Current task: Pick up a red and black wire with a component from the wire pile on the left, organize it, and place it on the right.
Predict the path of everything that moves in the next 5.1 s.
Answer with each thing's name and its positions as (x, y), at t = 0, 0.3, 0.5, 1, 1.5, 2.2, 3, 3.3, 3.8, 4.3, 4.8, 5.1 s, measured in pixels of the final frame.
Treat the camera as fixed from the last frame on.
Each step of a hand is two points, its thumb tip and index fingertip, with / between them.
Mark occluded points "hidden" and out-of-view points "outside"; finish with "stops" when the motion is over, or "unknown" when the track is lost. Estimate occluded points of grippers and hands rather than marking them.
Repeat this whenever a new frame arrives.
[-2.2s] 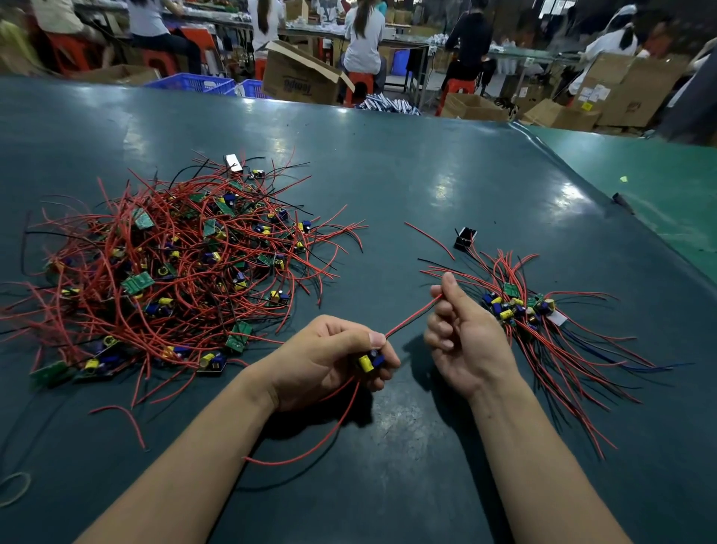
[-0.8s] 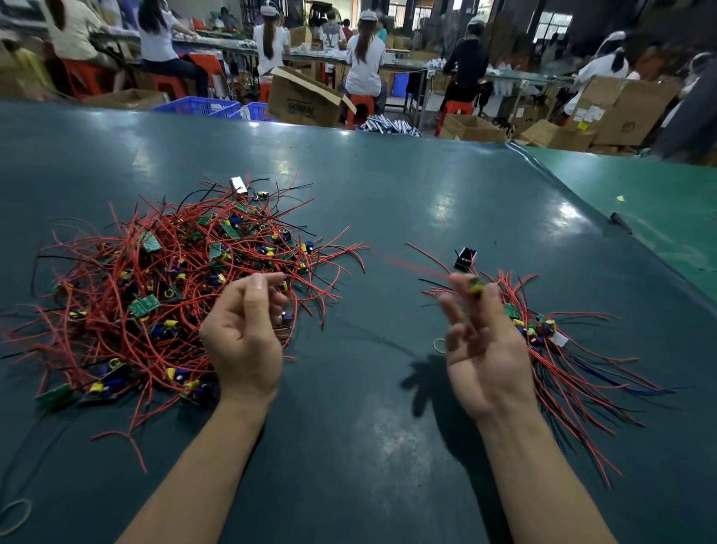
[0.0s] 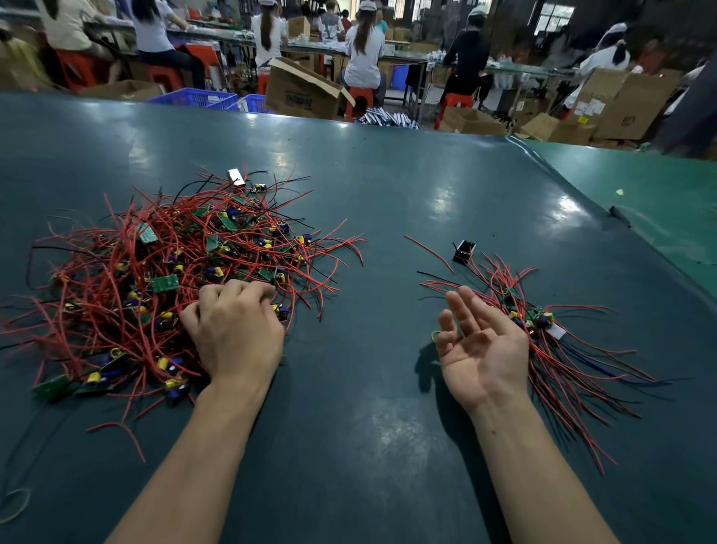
small circuit board with red and black wires: hidden hidden hidden (322, 290) (408, 296) (375, 315) (360, 310) (355, 306) (331, 292) (372, 350) (378, 355) (379, 343)
left hand: (261, 299)/(269, 290) (255, 290)/(253, 268) (274, 316)/(272, 295) (321, 290)/(317, 274) (397, 346)/(374, 354) (368, 308)/(366, 315) (358, 308)/(355, 314) (353, 305)/(349, 310) (325, 286)/(325, 286) (379, 322)/(387, 338) (386, 328)/(396, 345) (377, 330)/(387, 326)
right hand: (464, 299)/(455, 289) (445, 301)/(432, 291) (438, 303)/(425, 291) (402, 309)/(378, 311) (416, 299)/(412, 298) (387, 307)/(378, 313) (465, 284)/(455, 293) (464, 285)/(450, 297) (401, 309)/(417, 336) (386, 320)/(369, 321) (392, 318)/(376, 319) (398, 310)/(382, 308)

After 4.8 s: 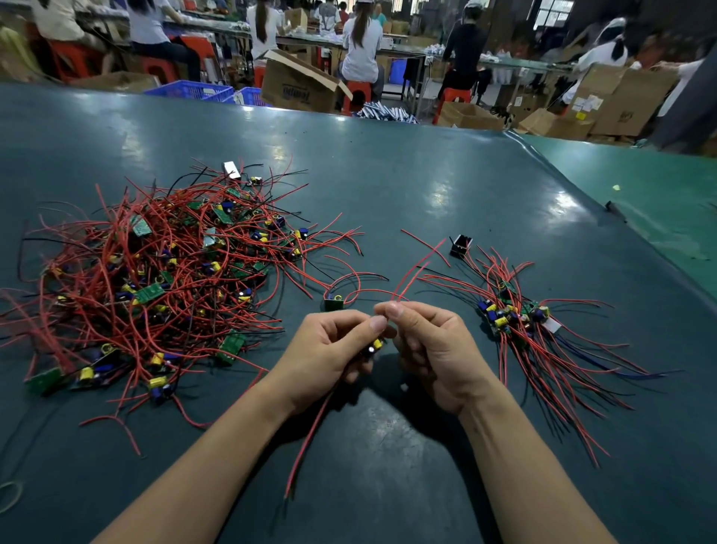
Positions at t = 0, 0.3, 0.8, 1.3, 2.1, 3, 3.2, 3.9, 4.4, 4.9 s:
small circuit board with red and black wires: (373, 347) (374, 334) (381, 345) (369, 360) (440, 279) (535, 327) stops
small circuit board with red and black wires: (333, 303) (333, 303) (333, 303) (333, 303) (333, 303) (340, 308) (387, 335) (380, 314) (339, 296) (373, 341)
left hand: (382, 321)/(392, 337) (373, 322)/(383, 318) (381, 325)/(384, 340) (390, 348)/(377, 355) (310, 264)/(332, 283) (342, 312)/(350, 302) (375, 338)/(381, 322) (365, 306)/(360, 306) (329, 285)/(334, 279) (375, 318)/(383, 331)
right hand: (387, 310)/(372, 312) (393, 303)/(377, 301) (388, 300)/(373, 313) (426, 288)/(413, 300) (425, 280)/(408, 288) (410, 295)/(394, 304) (382, 303)/(371, 313) (396, 301)/(391, 298) (363, 334)/(345, 321) (378, 311)/(371, 310)

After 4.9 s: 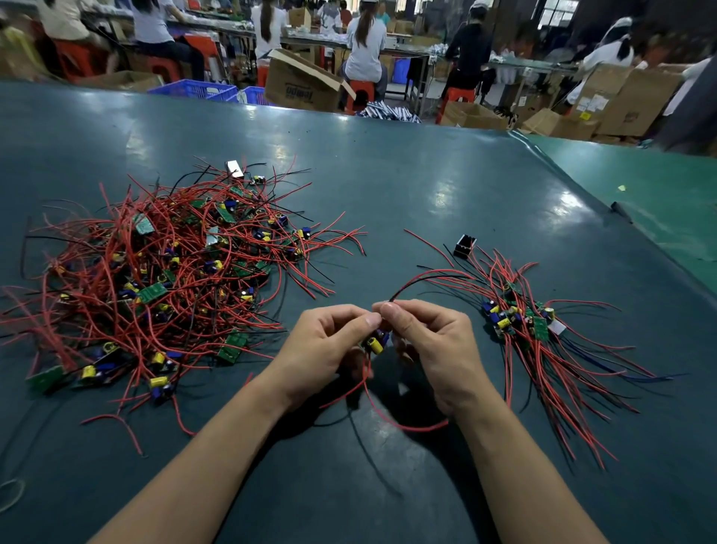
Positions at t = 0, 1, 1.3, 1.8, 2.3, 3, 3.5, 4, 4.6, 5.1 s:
small circuit board with red and black wires: (376, 341) (354, 336) (372, 356) (356, 334) (352, 295) (369, 308) (367, 308) (364, 307) (356, 302) (373, 311)
left hand: (378, 318)/(386, 331) (372, 317)/(368, 336) (376, 330)/(380, 351) (376, 314)/(373, 328) (343, 294)/(355, 279) (376, 321)/(364, 299) (376, 322)/(371, 303) (374, 323)/(369, 306) (365, 316)/(358, 299) (378, 329)/(373, 308)
right hand: (381, 311)/(374, 310) (425, 283)/(418, 284) (382, 309)/(377, 319) (450, 282)/(436, 278) (368, 311)/(366, 298) (374, 300)/(368, 305) (388, 290)/(375, 298) (437, 274)/(431, 288) (458, 269)/(434, 285) (404, 286)/(386, 299)

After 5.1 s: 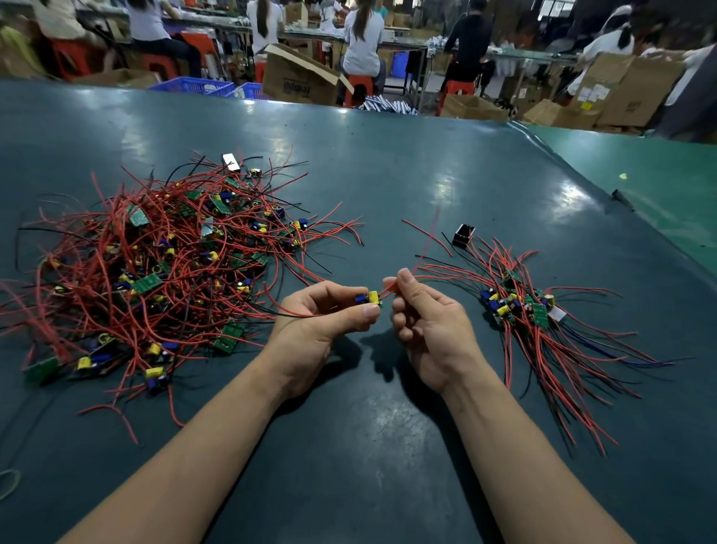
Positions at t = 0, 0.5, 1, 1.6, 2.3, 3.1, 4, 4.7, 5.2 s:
small circuit board with red and black wires: (369, 298) (376, 310) (363, 291) (459, 265) hidden hidden hidden hidden hidden
small circuit board with red and black wires: hidden hidden hidden hidden hidden hidden (392, 311) (372, 292) (373, 286)
left hand: (374, 316)/(369, 296) (378, 329)/(376, 307) (362, 304)/(365, 293) (350, 280)/(360, 293) (294, 274)/(292, 273) (285, 280)/(260, 264) (379, 314)/(394, 307) (363, 304)/(359, 293) (337, 277)/(352, 271)
right hand: (400, 273)/(382, 286) (426, 268)/(432, 291) (475, 252)/(447, 279) (449, 267)/(448, 262) (396, 292)/(386, 307) (401, 297)/(389, 310) (395, 289)/(385, 298) (394, 287)/(384, 279) (399, 285)/(386, 278)

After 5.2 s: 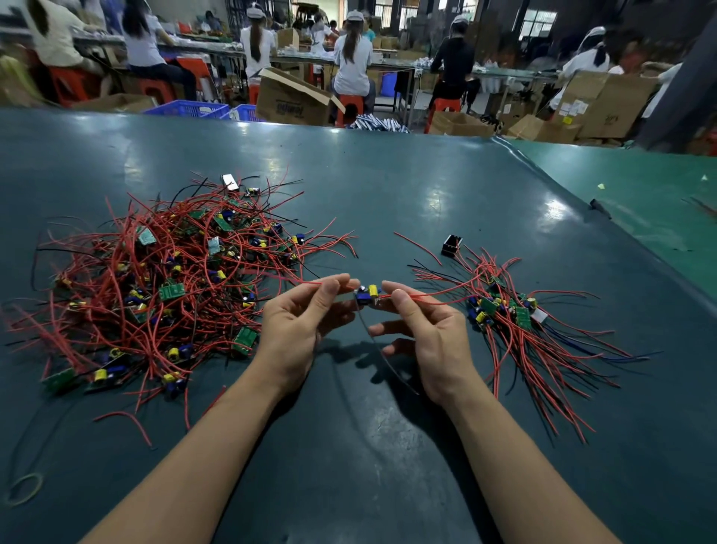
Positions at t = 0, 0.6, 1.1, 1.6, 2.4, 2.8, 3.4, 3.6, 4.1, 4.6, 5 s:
small circuit board with red and black wires: (367, 294) (352, 294) (354, 338) (349, 355) (352, 353) (350, 355) (347, 296) (360, 299) (368, 307) (371, 308) (377, 317)
left hand: (334, 286)/(348, 281) (332, 284)/(343, 279) (355, 314)/(370, 319) (367, 330)/(378, 346) (366, 323)/(375, 342) (367, 331)/(372, 347) (339, 293)/(338, 289) (366, 312)/(351, 295) (369, 323)/(361, 311) (365, 315)/(363, 311) (371, 325)/(372, 323)
right hand: (392, 293)/(380, 287) (374, 309)/(368, 291) (370, 311)/(361, 304) (385, 298)/(386, 308) (379, 311)/(369, 312) (409, 287)/(407, 291) (357, 325)/(351, 305) (373, 302)/(363, 304) (384, 297)/(371, 309) (421, 289)/(414, 293) (381, 297)/(377, 314)

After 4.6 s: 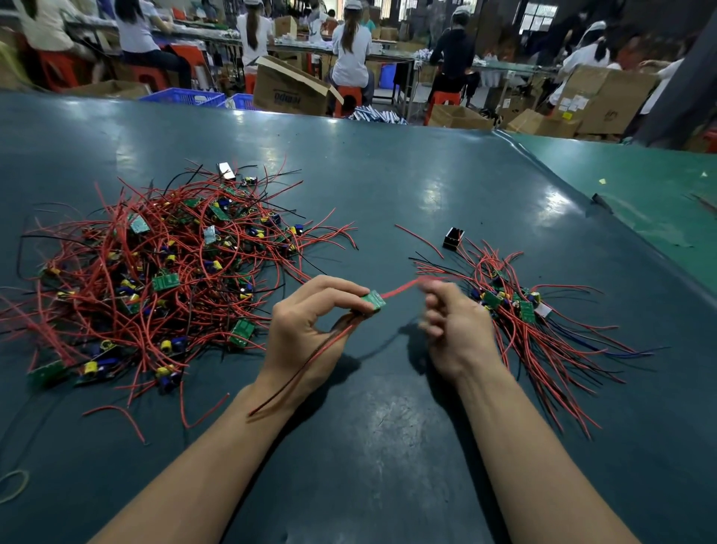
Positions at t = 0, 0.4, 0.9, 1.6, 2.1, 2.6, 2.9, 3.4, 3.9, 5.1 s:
small circuit board with red and black wires: (373, 301) (380, 310) (382, 309) (368, 297) (498, 287) (519, 291) stops
left hand: (366, 307)/(365, 303) (373, 317)/(374, 315) (378, 317)/(374, 307) (359, 295)/(365, 278) (340, 284)/(351, 278) (296, 277)/(295, 270) (254, 294)/(239, 277) (258, 283)/(237, 287) (262, 287)/(253, 279) (378, 294)/(355, 291)
right hand: (424, 282)/(417, 285) (383, 289)/(379, 306) (463, 272)/(436, 286) (359, 303)/(360, 321) (498, 284)/(478, 294) (440, 276)/(422, 293) (429, 281)/(413, 298) (420, 283)/(407, 303) (416, 284)/(402, 305) (391, 289)/(384, 290)

